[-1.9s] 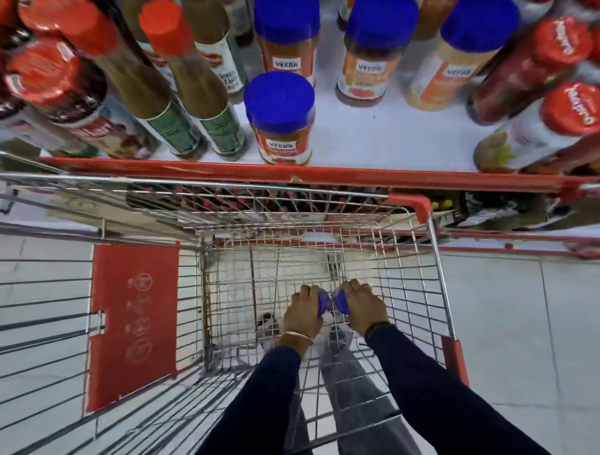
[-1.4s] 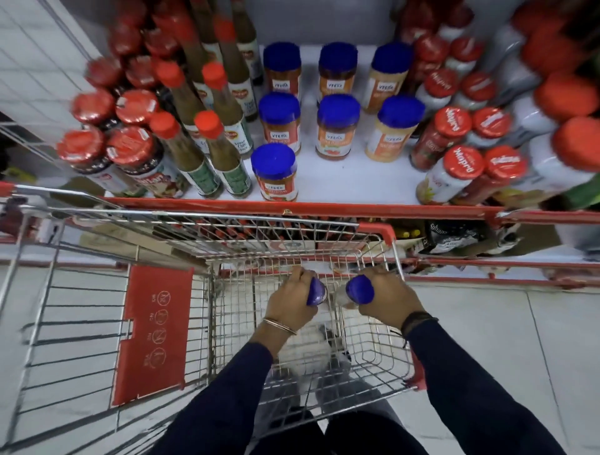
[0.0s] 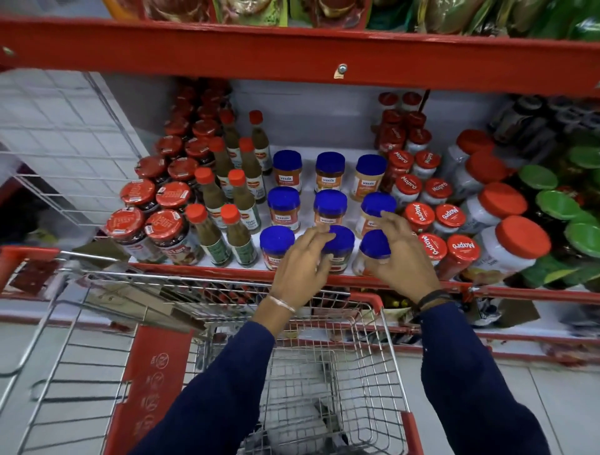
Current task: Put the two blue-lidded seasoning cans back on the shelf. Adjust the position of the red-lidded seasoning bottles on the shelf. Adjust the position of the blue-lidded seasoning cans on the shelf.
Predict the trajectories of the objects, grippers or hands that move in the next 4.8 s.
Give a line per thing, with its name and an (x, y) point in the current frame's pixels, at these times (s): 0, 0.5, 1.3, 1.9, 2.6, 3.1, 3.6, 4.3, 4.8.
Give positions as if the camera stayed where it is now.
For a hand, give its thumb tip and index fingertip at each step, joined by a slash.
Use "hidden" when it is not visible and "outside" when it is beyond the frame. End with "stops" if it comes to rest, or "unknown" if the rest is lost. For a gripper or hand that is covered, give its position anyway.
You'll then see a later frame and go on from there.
blue-lidded jar with green label: (337, 249) (334, 249) (334, 249) (334, 249) (334, 249) (334, 249) (325, 252) stops
left hand: (326, 255)/(332, 230) (196, 220)/(177, 193) (215, 225)/(196, 209) (207, 228)/(198, 215) (184, 242)/(175, 226) (303, 249)/(311, 243) (293, 253)/(309, 249) (361, 270)/(362, 257) (351, 252)/(365, 249)
right hand: (366, 258)/(371, 219) (215, 228)/(241, 212) (227, 231)/(233, 212) (226, 236)/(236, 226) (238, 246)/(252, 230) (347, 261)/(350, 253) (355, 262)/(343, 248) (411, 273)/(396, 260) (426, 259)/(398, 254)

